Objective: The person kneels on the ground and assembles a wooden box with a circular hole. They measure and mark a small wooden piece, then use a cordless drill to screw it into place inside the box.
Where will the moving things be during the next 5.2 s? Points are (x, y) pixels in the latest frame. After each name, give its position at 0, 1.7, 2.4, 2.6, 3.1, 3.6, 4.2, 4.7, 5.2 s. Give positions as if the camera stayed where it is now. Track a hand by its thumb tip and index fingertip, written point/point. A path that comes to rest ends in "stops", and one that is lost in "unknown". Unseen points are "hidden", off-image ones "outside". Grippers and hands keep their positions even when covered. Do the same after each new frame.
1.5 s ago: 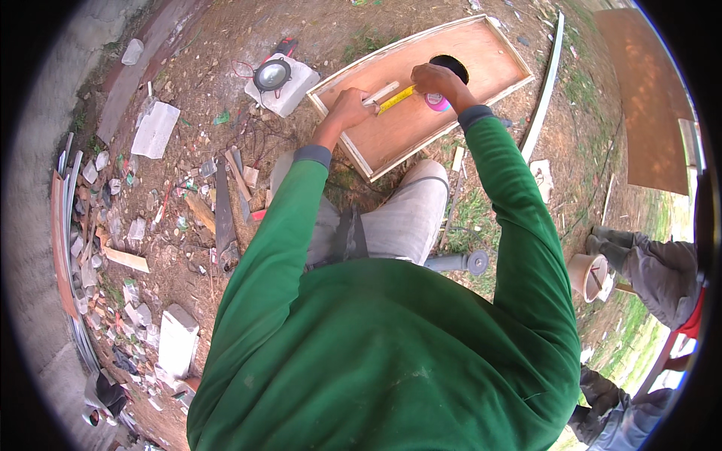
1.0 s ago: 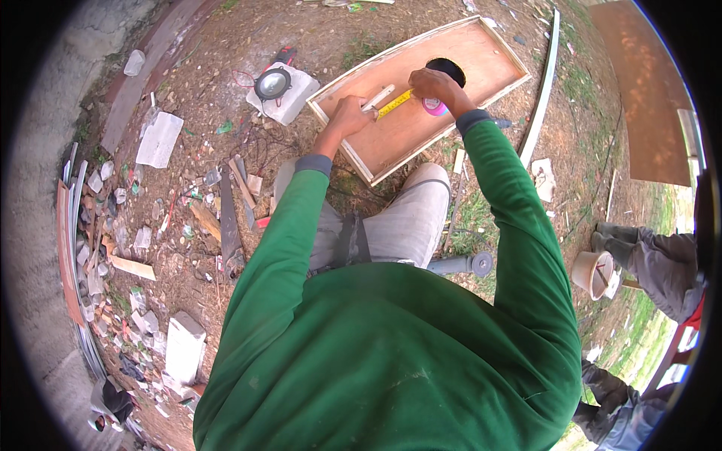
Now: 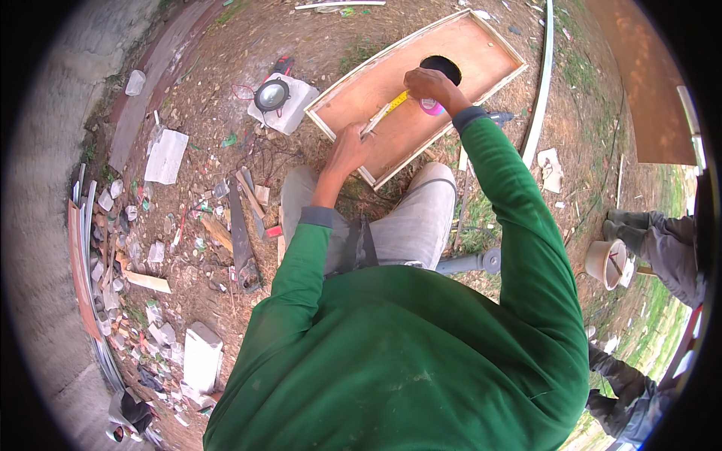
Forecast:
small wooden strip: (376, 120) (407, 144) stops
left hand: (372, 134)/(366, 132) (423, 149)/(390, 115) (425, 147)/(389, 114) (424, 147)/(388, 115) (421, 145)/(388, 112) (397, 151)/(389, 116) (397, 153)/(389, 118) (395, 152)/(390, 120) (390, 147)/(389, 121)

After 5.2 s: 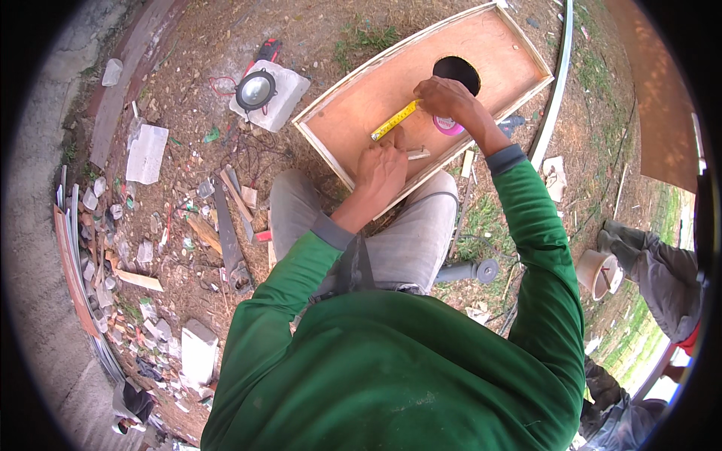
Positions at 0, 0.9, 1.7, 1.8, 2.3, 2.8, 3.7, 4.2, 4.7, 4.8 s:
pink tape measure with yellow blade: (448, 124) (447, 124) (483, 132) (509, 162) (477, 226) stops
small wooden strip: (412, 156) (408, 156) (405, 156) (405, 155) (402, 153) (403, 148) (382, 125) stops
right hand: (420, 104)/(420, 97) (422, 101)/(419, 97) (454, 97)/(460, 100) (500, 115)/(495, 121) (486, 202)/(490, 208) (436, 157)/(430, 140) (409, 116)/(402, 107) (407, 114)/(407, 110) stops

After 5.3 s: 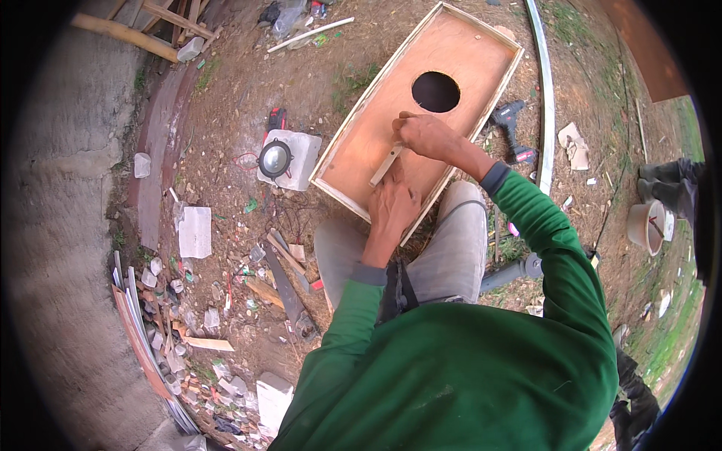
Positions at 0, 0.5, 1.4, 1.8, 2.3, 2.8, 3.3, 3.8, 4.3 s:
small wooden strip: (387, 165) (387, 164) (400, 145) (396, 145) (392, 147) (386, 142) (386, 146) (395, 152) (398, 148)
black and red cordless drill: (511, 129) (511, 129) (511, 129) (511, 129) (511, 129) (511, 129) (511, 129) (510, 127) (528, 157)
left hand: (409, 191)/(393, 156) (409, 191)/(392, 157) (391, 161)/(387, 154) (385, 160)/(382, 153) (379, 161)/(377, 151) (375, 153)/(373, 145) (377, 158)/(374, 150) (386, 169)/(384, 156) (397, 164)/(395, 157)
right hand: (400, 140)/(404, 140) (404, 138)/(402, 142) (465, 158)/(462, 142) (471, 184)/(471, 168) (479, 234)/(481, 226) (489, 263)/(491, 262) (499, 184)/(506, 180) (504, 134)/(517, 128) (524, 165)/(521, 149)

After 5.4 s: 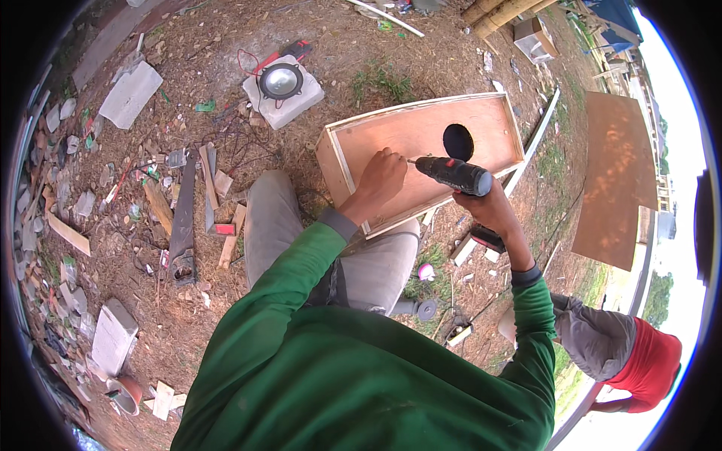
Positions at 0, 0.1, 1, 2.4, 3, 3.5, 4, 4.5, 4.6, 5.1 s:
black and red cordless drill: (463, 185) (463, 186) (458, 181) (463, 166) (465, 168) (470, 167) (466, 161) stops
left hand: (397, 169)/(397, 169) (397, 170)/(397, 169) (394, 166)/(399, 163) (352, 115)/(348, 102) (350, 114)/(348, 102) (352, 114)/(349, 104) (356, 116)/(353, 106) (403, 139)/(399, 140) stops
right hand: (456, 194)/(458, 180) (456, 193)/(458, 179) (464, 190)/(459, 178) (464, 182)/(468, 161) (469, 182)/(471, 160) (473, 182)/(477, 159) (478, 174)/(467, 159) (472, 171)/(466, 159) (471, 171)/(467, 160) (466, 161)/(465, 154)

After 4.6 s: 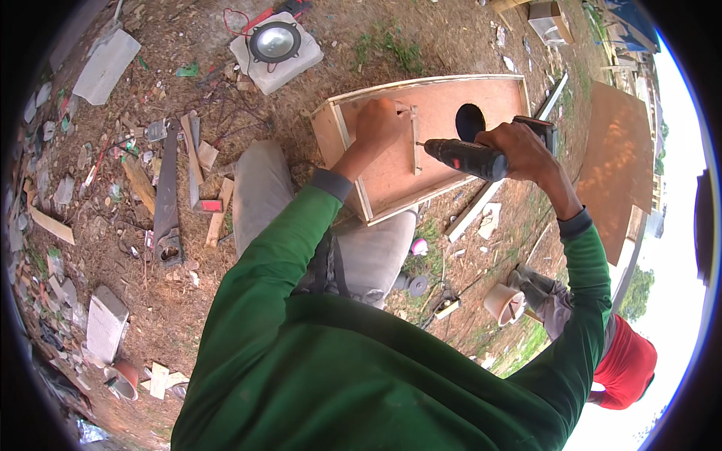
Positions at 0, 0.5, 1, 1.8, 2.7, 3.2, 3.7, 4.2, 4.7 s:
black and red cordless drill: (483, 156) (482, 151) (480, 157) (480, 151) (480, 157) (478, 149) (478, 151) (480, 158) (463, 242)
left hand: (410, 114)/(409, 113) (414, 117)/(410, 112) (348, 67)/(342, 62) (348, 76)/(343, 83) (350, 81)/(343, 85) (348, 77)/(343, 81) (348, 77)/(345, 85) (349, 76)/(342, 82) (396, 164)/(388, 148)
right hand: (486, 162)/(482, 150) (482, 151)/(482, 143) (478, 156)/(479, 148) (482, 145)/(481, 139) (484, 157)/(480, 146) (482, 146)/(480, 140) (481, 142)/(479, 138) (486, 162)/(479, 148) (450, 238)/(459, 242)

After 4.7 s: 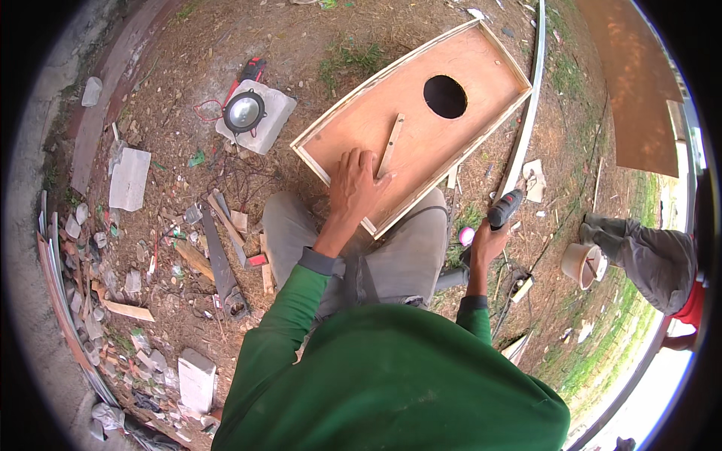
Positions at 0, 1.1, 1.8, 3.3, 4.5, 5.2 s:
black and red cordless drill: (499, 218) (464, 208) stops
left hand: (387, 169)/(372, 159) (384, 179)/(372, 172) (383, 183)/(376, 174) (358, 169)/(359, 156) (364, 145)/(357, 129) (360, 151)/(358, 137)
right hand: (487, 217)/(500, 218) (412, 135)/(396, 121) (411, 140)/(396, 128) (413, 156)/(411, 142) (460, 171)/(460, 150) (425, 177)/(422, 161)

